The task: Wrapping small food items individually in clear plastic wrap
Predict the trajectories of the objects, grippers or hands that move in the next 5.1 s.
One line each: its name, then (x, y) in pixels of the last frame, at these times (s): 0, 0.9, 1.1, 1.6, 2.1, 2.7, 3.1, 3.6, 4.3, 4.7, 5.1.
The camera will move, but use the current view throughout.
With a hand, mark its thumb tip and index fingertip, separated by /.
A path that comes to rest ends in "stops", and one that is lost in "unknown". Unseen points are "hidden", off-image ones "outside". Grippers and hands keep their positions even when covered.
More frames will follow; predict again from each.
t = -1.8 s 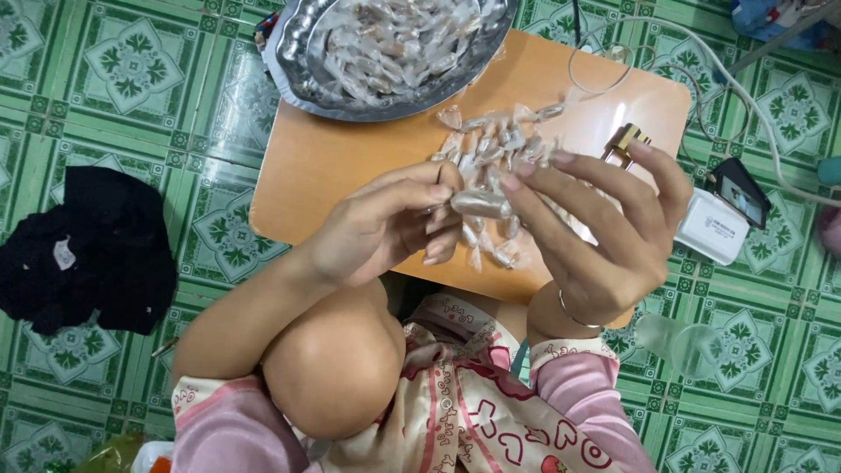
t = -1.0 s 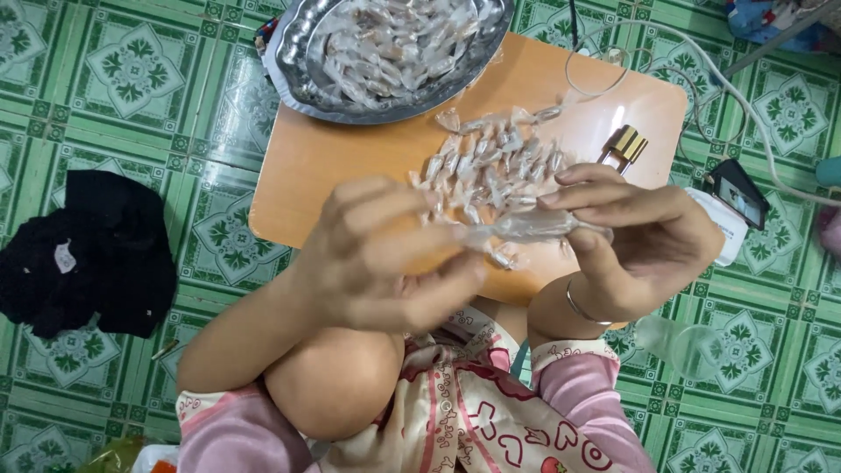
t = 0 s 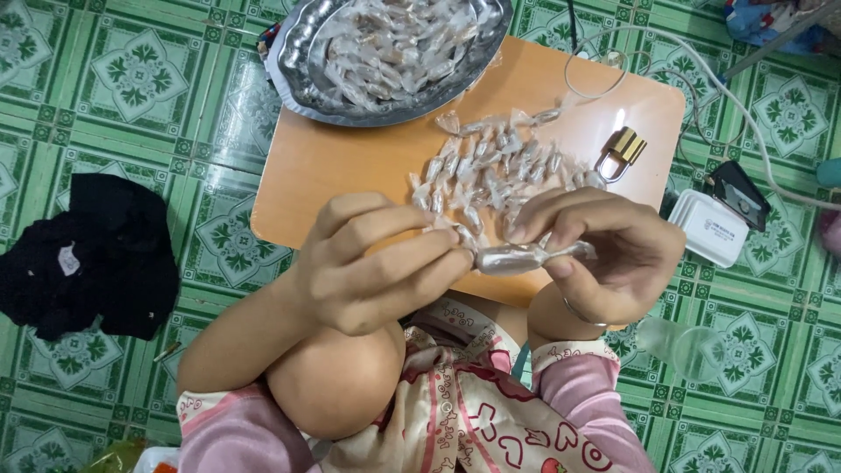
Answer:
small brown food piece in clear plastic wrap: (507, 260) (510, 274) (497, 258) (490, 238) (483, 238) (487, 227) (499, 212) (496, 216) (509, 205) (503, 217) (499, 225)
left hand: (459, 243)/(470, 250) (460, 270)/(478, 271) (451, 264)/(463, 252) (473, 249)/(478, 234) (470, 262)/(486, 224) (454, 253)/(460, 226) (448, 227)/(465, 219) (436, 223)/(444, 209) (474, 276)/(444, 206) (451, 214)/(457, 198) (444, 186)/(457, 177)
right hand: (552, 259)/(564, 237) (558, 275)/(566, 268) (546, 261)/(552, 246) (510, 249)/(517, 231) (503, 246)/(499, 238) (508, 234)/(492, 206) (509, 230)/(513, 191) (514, 235)/(517, 190) (551, 214)/(551, 189) (547, 217)/(551, 201) (541, 219)/(556, 213)

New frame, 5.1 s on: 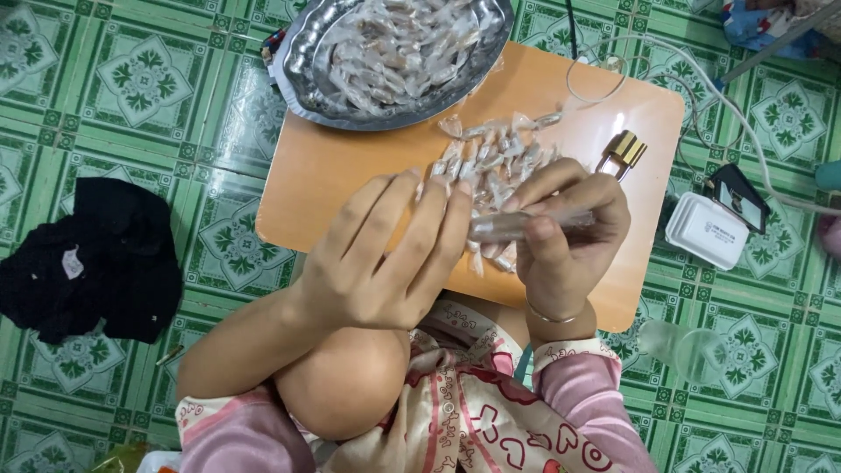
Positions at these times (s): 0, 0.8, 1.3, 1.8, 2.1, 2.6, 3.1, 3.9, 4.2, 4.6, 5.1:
small brown food piece in clear plastic wrap: (499, 227) (497, 261) (506, 273) (496, 208) (495, 208) (506, 233) (509, 267) (596, 186) hidden hidden hidden
small brown food piece in clear plastic wrap: hidden hidden hidden hidden hidden hidden hidden hidden hidden (459, 153) (479, 200)
left hand: (444, 190)/(458, 180) (473, 271)/(457, 298) (480, 288)/(459, 316) (455, 207)/(458, 201) (451, 199)/(457, 193) (478, 238)/(471, 238) (476, 273)/(482, 302) (439, 162)/(440, 139) (463, 186)/(470, 159) (455, 163)/(467, 155) (458, 202)/(483, 187)
right hand: (541, 222)/(556, 215) (527, 278)/(541, 267) (546, 295)/(547, 270) (517, 217)/(544, 195) (512, 212)/(543, 188) (541, 221)/(543, 211) (557, 266)/(545, 259) (593, 160)/(612, 159) (571, 159)/(601, 133) (574, 179)/(599, 157) (484, 224)/(496, 151)

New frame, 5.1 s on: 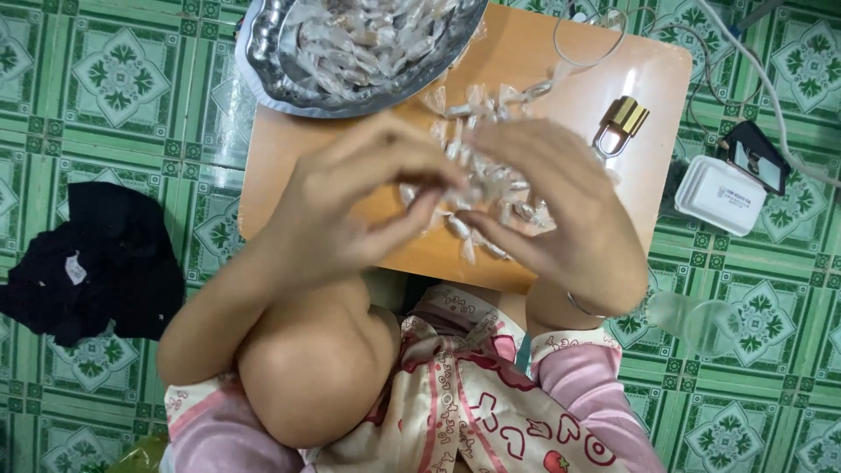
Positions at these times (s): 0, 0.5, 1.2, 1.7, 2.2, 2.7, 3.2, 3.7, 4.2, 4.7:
small brown food piece in clear plastic wrap: (457, 194) (483, 251) (468, 267) (460, 251) (463, 271) (463, 278) (434, 231) (440, 253) (437, 254) (439, 269)
left hand: (437, 197)/(459, 181) (455, 253)/(466, 231) (443, 277)/(442, 272) (424, 263)/(440, 265) (440, 280)/(440, 272) (445, 283)/(431, 283) (411, 230)/(408, 248) (417, 248)/(402, 256) (426, 255)/(408, 264) (431, 282)/(414, 285)
right hand: (469, 217)/(472, 139) (479, 267)/(475, 228) (475, 269)/(475, 261) (461, 243)/(478, 258) (450, 268)/(471, 236) (459, 312)/(455, 266) (428, 230)/(439, 244) (441, 290)/(463, 248) (461, 263)/(448, 233) (461, 271)/(453, 253)

